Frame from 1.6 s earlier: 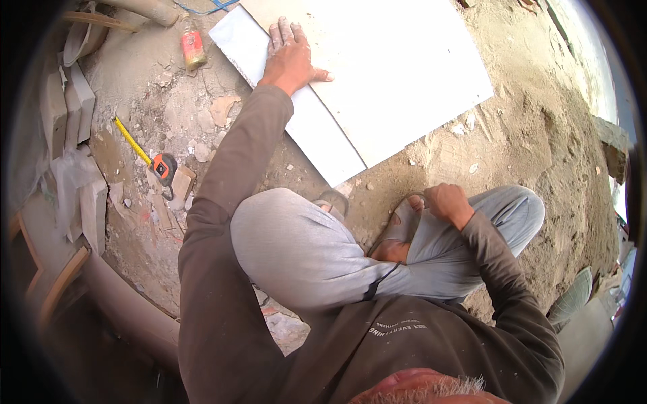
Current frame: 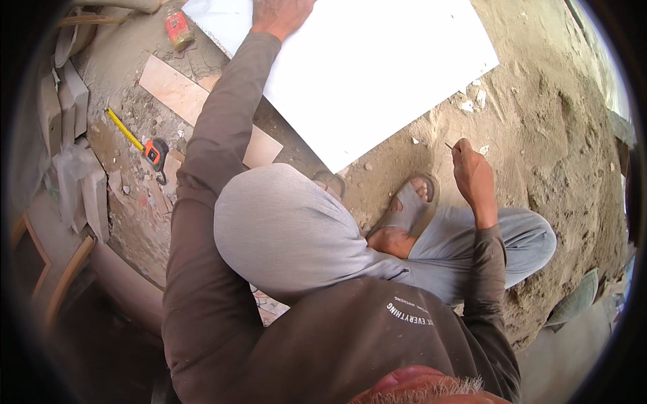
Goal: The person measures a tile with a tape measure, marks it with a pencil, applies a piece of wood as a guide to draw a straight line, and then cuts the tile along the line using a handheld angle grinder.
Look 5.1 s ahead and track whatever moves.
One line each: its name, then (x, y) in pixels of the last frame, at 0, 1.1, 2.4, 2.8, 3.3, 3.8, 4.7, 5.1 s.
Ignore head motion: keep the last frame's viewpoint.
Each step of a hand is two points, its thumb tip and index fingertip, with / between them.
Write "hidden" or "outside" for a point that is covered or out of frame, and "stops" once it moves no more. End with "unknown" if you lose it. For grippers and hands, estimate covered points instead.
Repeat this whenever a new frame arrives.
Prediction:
large white tile: (349, 50) (370, 36) stops
long tile strip with reddish-brown back: (205, 106) (208, 117) (273, 71) (314, 68) (277, 70) (357, 133) (324, 50) (323, 59)
thin pencil: (450, 146) (440, 159) hidden hidden hidden hidden hidden hidden
left hand: (336, 2)/outside (214, 96)/(180, 101) (260, 35)/(193, 34) (308, 34)/(236, 19) (240, 28)/outside (364, 140)/(363, 108) outside outside
right hand: (457, 151)/(461, 151) (450, 168)/(455, 167) (367, 186)/(372, 159) (381, 156)/(382, 142) (401, 159)/(408, 136) (492, 144)/(515, 124) (409, 141)/(401, 147) (406, 135)/(403, 145)

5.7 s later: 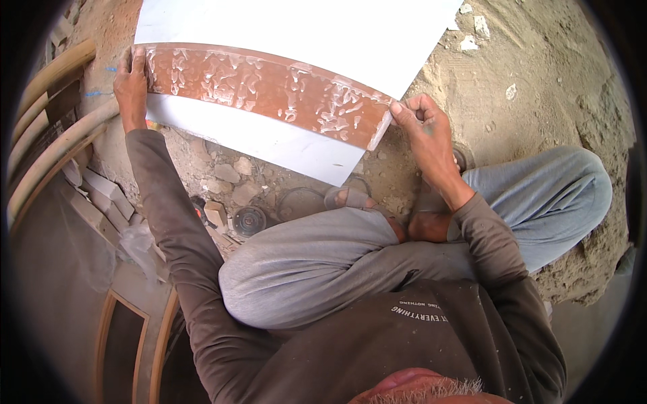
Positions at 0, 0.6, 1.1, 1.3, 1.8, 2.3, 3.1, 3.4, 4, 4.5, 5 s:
long tile strip with reddish-brown back: (265, 86) (266, 82) (265, 82) (253, 74) (251, 75) (250, 76) (264, 74) stops
left hand: (139, 49)/(132, 49) (141, 42)/(133, 42) (141, 43)/(136, 43) (144, 39)/(137, 38) (142, 35)/(138, 31) (144, 33)/(136, 31) (275, 102)/(223, 70) (300, 105)/(238, 72) (256, 97)/(197, 121) stops

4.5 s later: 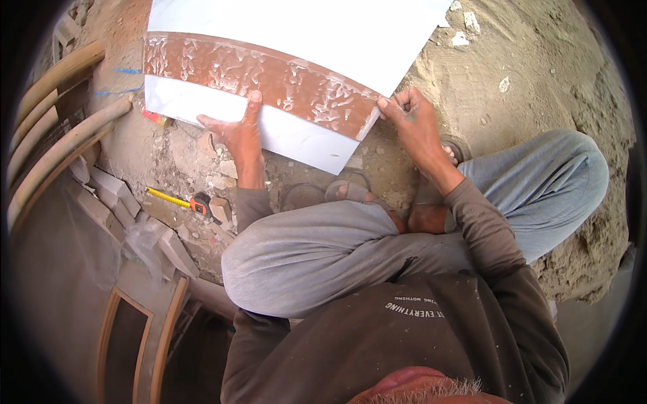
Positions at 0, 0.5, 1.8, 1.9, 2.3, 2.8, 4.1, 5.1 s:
long tile strip with reddish-brown back: (265, 77) (265, 76) (258, 74) (258, 74) (257, 74) (265, 77) (261, 71) (250, 73)
right hand: (382, 100)/(393, 110) (383, 99)/(393, 108) (385, 98)/(396, 107) (384, 98)/(395, 107) (384, 97)/(396, 108) (400, 98)/(399, 89) (359, 83)/(350, 72) (260, 45)/(260, 44)

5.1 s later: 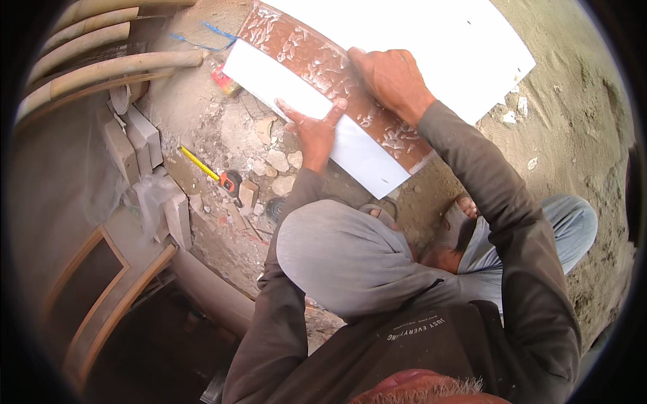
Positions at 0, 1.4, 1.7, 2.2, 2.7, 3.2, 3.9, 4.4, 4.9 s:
long tile strip with reddish-brown back: (339, 81) (332, 77) (335, 76) (334, 77) (335, 78) (335, 78) (337, 77) (355, 75) (357, 74)
left hand: (347, 104)/(279, 105) (350, 104)/(313, 84) (348, 104)/(312, 89) (349, 104)/(313, 82) (349, 106)/(308, 88) (351, 103)/(313, 80) (351, 105)/(310, 83) (350, 100)/(314, 78) (365, 86)/(315, 59)
right hand: (365, 63)/(364, 61) (311, 28)/(313, 24) (312, 28)/(312, 22) (312, 26)/(313, 24) (312, 24)/(315, 23) (290, 8)/(294, 9) (276, 4)/(278, 5) (340, 32)/(339, 30) (488, 171)/(493, 171)

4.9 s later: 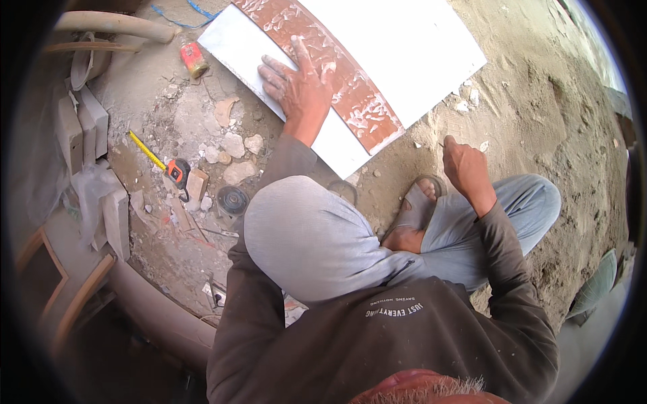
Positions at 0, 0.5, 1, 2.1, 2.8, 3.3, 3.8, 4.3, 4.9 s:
large white tile: (364, 45) (364, 45) (364, 45) (333, 57) (360, 20) stops
long tile strip with reddish-brown back: (326, 63) (282, 70) (218, 114) (224, 132) stops
thin pencil: (442, 144) (431, 147) (436, 147) (447, 131) stops
blue angle grinder: (234, 204) (234, 204) (234, 204) (234, 204) (234, 204) (240, 216) (227, 242) (92, 345) (127, 262)
left hand: (335, 70)/(294, 41) (304, 85)/(255, 63) (234, 115)/(188, 118) (271, 107)/(286, 100) (269, 123)/(270, 121) (281, 200)/(273, 198) (256, 233)/(247, 229) (83, 337)/(75, 308) (154, 169)/(87, 163)
right hand: (445, 150)/(450, 150) (437, 150)/(443, 150) (442, 150)/(446, 150) (437, 71)/(426, 85) outside unknown

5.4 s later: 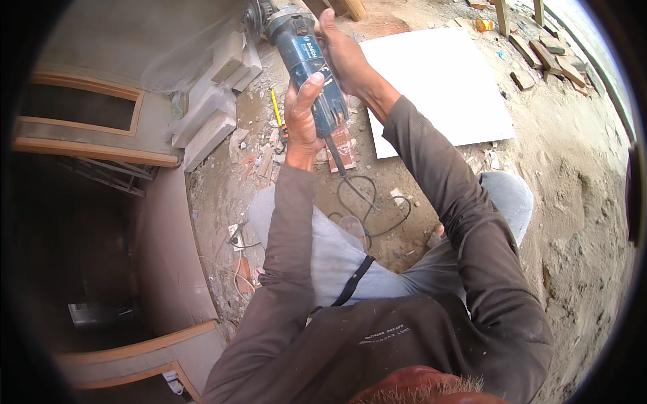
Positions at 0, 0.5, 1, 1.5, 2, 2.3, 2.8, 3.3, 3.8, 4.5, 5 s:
large white tile: (437, 86) (437, 86) (437, 86) (437, 86) (437, 86) (437, 86) (433, 76) (425, 76) stops
blue angle grinder: (305, 66) (292, 86) (288, 91) (269, 78) (304, 72) (360, 64) (383, 44) (387, 38) stops
left hand: (314, 79)/(322, 74) (311, 96)/(310, 86) (304, 97)/(315, 93) (280, 91)/(314, 86) (326, 110)/(344, 111) (349, 138)/(344, 141) (384, 147)/(381, 153) (385, 151)/(386, 156) stops
right hand: (314, 18)/(298, 36) (292, 44)/(285, 62) (284, 45)/(289, 63) (267, 62)/(285, 63) (302, 85)/(315, 70) (351, 84)/(368, 69) (380, 69)/(398, 53) (383, 58)/(399, 46) stops

